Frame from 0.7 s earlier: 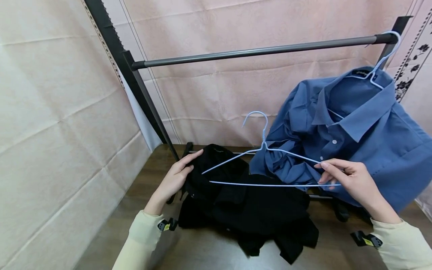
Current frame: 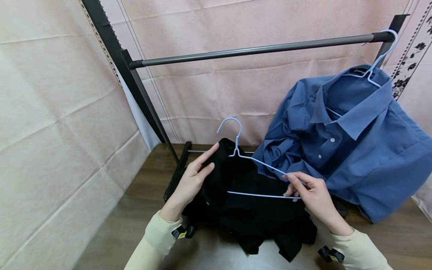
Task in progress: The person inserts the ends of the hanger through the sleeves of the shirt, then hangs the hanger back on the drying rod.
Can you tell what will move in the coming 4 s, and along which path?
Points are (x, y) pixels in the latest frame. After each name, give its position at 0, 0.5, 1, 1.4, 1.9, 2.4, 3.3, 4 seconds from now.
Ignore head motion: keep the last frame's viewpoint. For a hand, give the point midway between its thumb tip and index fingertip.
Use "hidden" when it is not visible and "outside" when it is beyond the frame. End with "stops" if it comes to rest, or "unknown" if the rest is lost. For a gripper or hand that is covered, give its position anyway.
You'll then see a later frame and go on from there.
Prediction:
light blue wire hanger: (237, 152) (243, 146) (253, 142) (247, 146) (233, 153) (226, 159) (210, 145) (205, 148)
left hand: (216, 155) (216, 154) (194, 152) (197, 153) (212, 153) (221, 162) (208, 152) (196, 151)
right hand: (286, 178) (287, 179) (295, 178) (292, 179) (284, 182) (287, 177) (252, 182) (298, 153)

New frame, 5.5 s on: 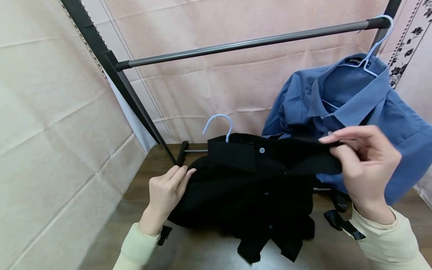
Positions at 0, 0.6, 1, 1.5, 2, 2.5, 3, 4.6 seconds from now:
light blue wire hanger: (227, 140) (216, 144) (225, 150) (225, 154) (234, 139) (259, 150) (265, 156) (251, 97)
black button-up shirt: (248, 190) (243, 192) (244, 193) (245, 195) (241, 192) (244, 197) (244, 199) (233, 171)
left hand: (189, 172) (182, 169) (189, 171) (190, 173) (168, 166) (166, 165) (180, 178) unknown
right hand: (333, 137) (291, 158) (281, 170) (281, 172) (295, 168) (291, 176) (291, 176) (287, 151)

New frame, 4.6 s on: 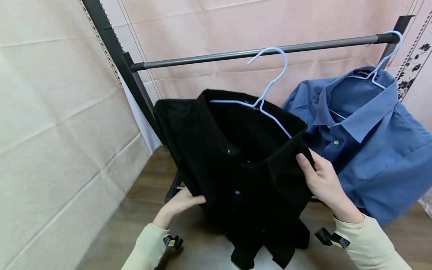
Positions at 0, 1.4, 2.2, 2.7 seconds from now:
light blue wire hanger: (261, 102) (236, 80) (207, 89) (186, 91)
black button-up shirt: (240, 174) (212, 141) (200, 157) (186, 162)
right hand: (294, 157) (260, 129) (226, 130) (194, 129)

